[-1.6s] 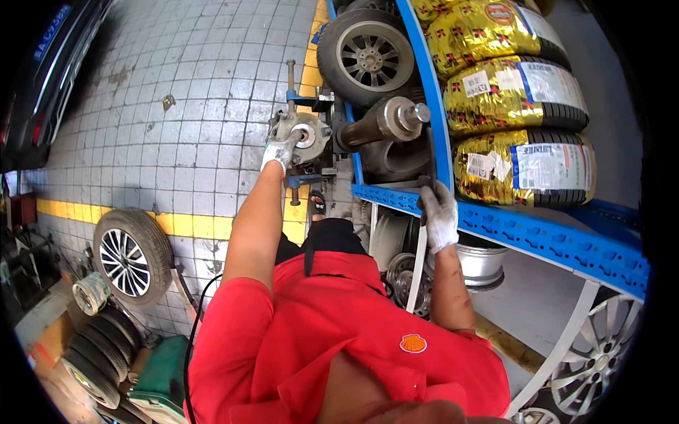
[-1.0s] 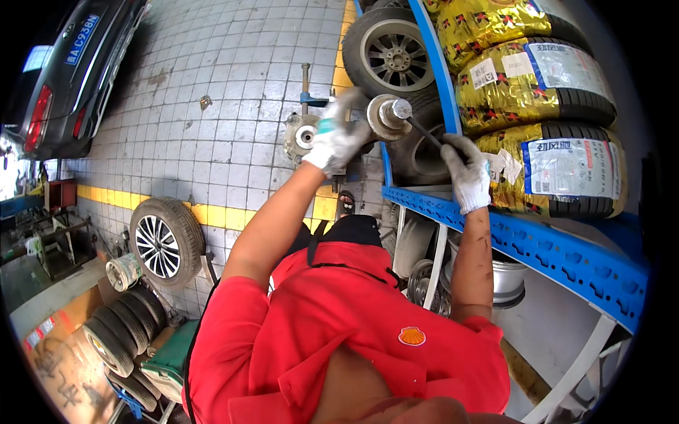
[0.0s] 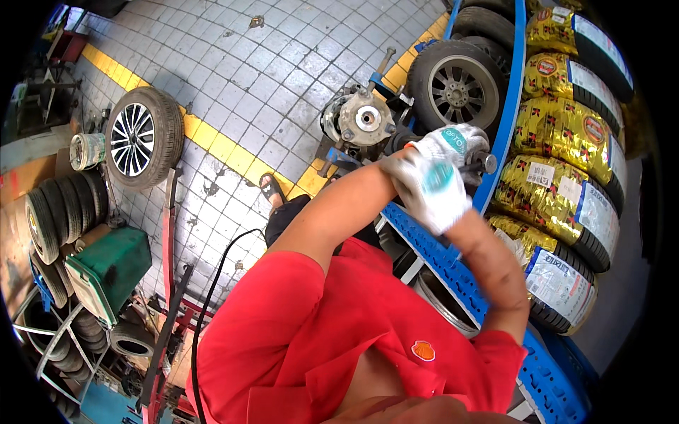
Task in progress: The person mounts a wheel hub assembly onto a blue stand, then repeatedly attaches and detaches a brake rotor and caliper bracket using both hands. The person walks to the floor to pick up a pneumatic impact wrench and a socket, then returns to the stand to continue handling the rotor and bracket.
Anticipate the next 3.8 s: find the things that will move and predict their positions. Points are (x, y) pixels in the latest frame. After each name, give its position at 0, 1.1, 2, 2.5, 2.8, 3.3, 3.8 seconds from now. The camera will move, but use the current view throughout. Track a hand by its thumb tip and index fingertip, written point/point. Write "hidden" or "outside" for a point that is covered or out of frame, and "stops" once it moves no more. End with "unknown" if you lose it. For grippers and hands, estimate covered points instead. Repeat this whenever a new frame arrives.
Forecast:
spring compressor T-handle screw: (488, 163) (491, 161) (492, 158) (487, 158) (490, 155) (487, 167) (508, 165)
left hand: (477, 179)/(485, 151) (476, 182)/(476, 145) (478, 173)/(479, 142) (479, 178)/(479, 141) (476, 181)/(478, 142) (468, 158)/(476, 139) (478, 184)/(480, 146)
right hand: (399, 179)/(389, 164) (493, 191)/(504, 180) (469, 93)/(459, 88) (483, 181)/(488, 166) (512, 109)/(502, 100) (444, 143)/(434, 126) (522, 165)/(509, 155)

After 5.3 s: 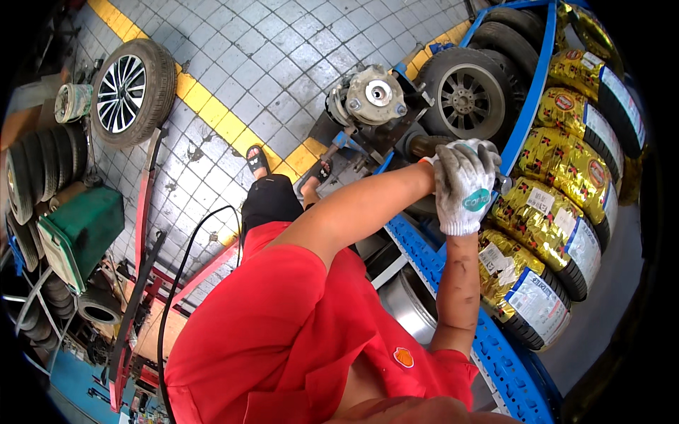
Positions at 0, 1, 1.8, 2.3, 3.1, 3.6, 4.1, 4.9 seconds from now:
coil spring strut assembly: (368, 98) (368, 99) (364, 102) (369, 105) (365, 107) (371, 107) (360, 114) (373, 108)
left hand: (485, 181)/(485, 175) (367, 76)/(356, 83) (354, 93)/(344, 98) (360, 91)/(355, 101) (348, 101)/(347, 106) (376, 84)/(361, 96) (352, 100)/(357, 90) (377, 83)/(365, 94)
right hand: (441, 162)/(443, 147) (388, 147)/(398, 127) (396, 92)/(391, 98) (395, 84)/(397, 102) (391, 83)/(395, 100) (397, 85)/(399, 102) (388, 85)/(392, 100) (400, 85)/(401, 101)

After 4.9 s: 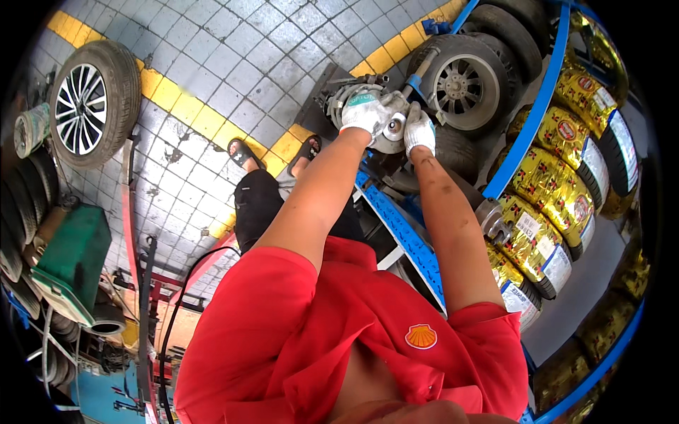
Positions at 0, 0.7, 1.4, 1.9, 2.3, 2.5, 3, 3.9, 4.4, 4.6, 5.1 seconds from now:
coil spring strut assembly: (380, 119) (383, 118) (384, 117) (372, 120) (371, 119) (371, 119) (371, 119) (356, 116) (353, 122) (339, 116) (336, 114)
spring compressor T-handle screw: (503, 232) (503, 232) (503, 232) (503, 232) (503, 232) (503, 232) (503, 232) (504, 244) (495, 242) stops
left hand: (393, 104)/(375, 109) (316, 153)/(315, 148) (335, 168)/(334, 162) (336, 156)/(338, 151) (352, 169)/(342, 161) (354, 176)/(341, 169) (348, 174)/(336, 167) (385, 104)/(357, 85) (397, 106)/(378, 90) (378, 102)/(366, 90) (375, 98)/(363, 93)
right hand: (415, 103)/(411, 115) (436, 111)/(431, 115) (446, 113)/(450, 110) (427, 113)/(430, 110) (429, 151)/(434, 140) (399, 171)/(410, 155) (376, 176)/(378, 170) (503, 239)/(511, 227) (506, 234)/(492, 223) (504, 234)/(493, 225) (502, 237)/(493, 230)

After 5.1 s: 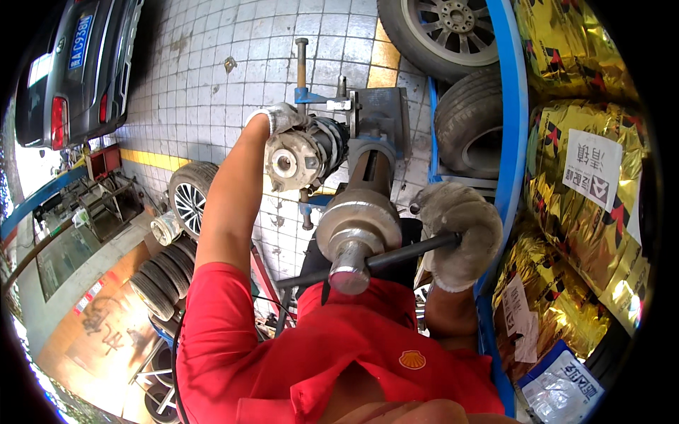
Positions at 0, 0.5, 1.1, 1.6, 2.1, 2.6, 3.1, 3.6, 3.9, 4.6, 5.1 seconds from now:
coil spring strut assembly: (301, 154) (302, 152) (313, 144) (301, 152) (306, 143) (306, 143) (307, 149) (316, 139) (317, 147) (312, 142) (311, 147)
spring compressor T-handle screw: (349, 272) (347, 277) (351, 268) (358, 263) (340, 286) (310, 280) (307, 273) stops
blue clamp arm with steel hook rod: (307, 207) (307, 207) (307, 207) (307, 207) (322, 190) (319, 191) (306, 204) stops
left hand: (303, 123)/(298, 125) (291, 127)/(280, 114) (311, 116)/(304, 112) (278, 151)/(265, 137) (330, 200)/(328, 197) (334, 200)/(333, 192) (287, 143)/(294, 134) (300, 142)/(302, 140) stops
right hand: (469, 236)/(439, 225) (493, 227)/(475, 202) (476, 259)/(466, 239) (465, 260)/(463, 244) (486, 263)/(474, 241) (499, 269)/(480, 244) (331, 178)/(346, 155) (346, 129)/(357, 121) (335, 135)/(350, 124) (329, 137)/(350, 106) (304, 137)/(308, 104)

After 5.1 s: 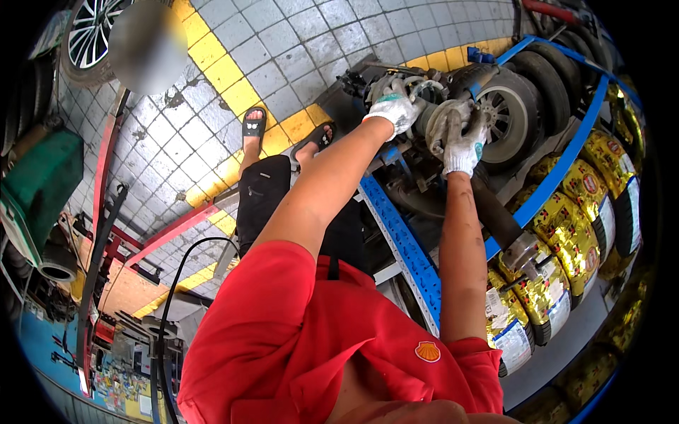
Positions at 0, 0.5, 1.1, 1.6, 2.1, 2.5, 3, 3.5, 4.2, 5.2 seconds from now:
blue clamp arm with steel hook rod: (390, 155) (386, 154) (392, 149) (386, 149) (385, 149) (390, 148) (380, 149) (380, 154) (376, 155) (376, 150)
left hand: (425, 105)/(396, 81) (366, 162)/(361, 152) (370, 143)/(375, 155) (357, 145)/(365, 152) (358, 146)/(360, 150) (368, 145)/(371, 152) (374, 170)/(363, 175) (378, 166)/(357, 156) (364, 166)/(357, 166) (373, 164)/(359, 154)

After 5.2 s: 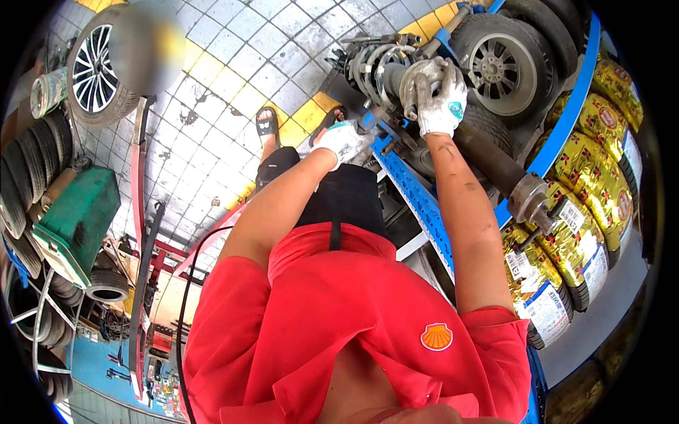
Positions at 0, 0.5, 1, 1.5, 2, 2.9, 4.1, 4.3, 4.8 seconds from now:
coil spring strut assembly: (397, 78) (404, 76) (410, 73) (397, 68) (399, 68) (397, 70) (401, 67) (401, 62) (426, 76)
blue clamp arm with steel hook rod: (368, 121) (372, 114) (366, 113) (374, 114) (384, 118) (366, 117) hidden hidden hidden
left hand: (370, 134)/(359, 129) (375, 127)/(361, 121) (367, 122)/(351, 117) (382, 127)/(374, 106) (395, 116)/(384, 114) (369, 56)/(358, 49) (425, 64)/(412, 62) (424, 60)/(409, 57) (432, 75)/(440, 65)
right hand: (418, 76)/(447, 61) (415, 74)/(445, 55) (416, 75)/(447, 57) (425, 80)/(451, 64) (431, 76)/(452, 60) (412, 73)/(438, 53) (402, 77)/(426, 61) (400, 74)/(426, 57) (423, 91)/(450, 90)

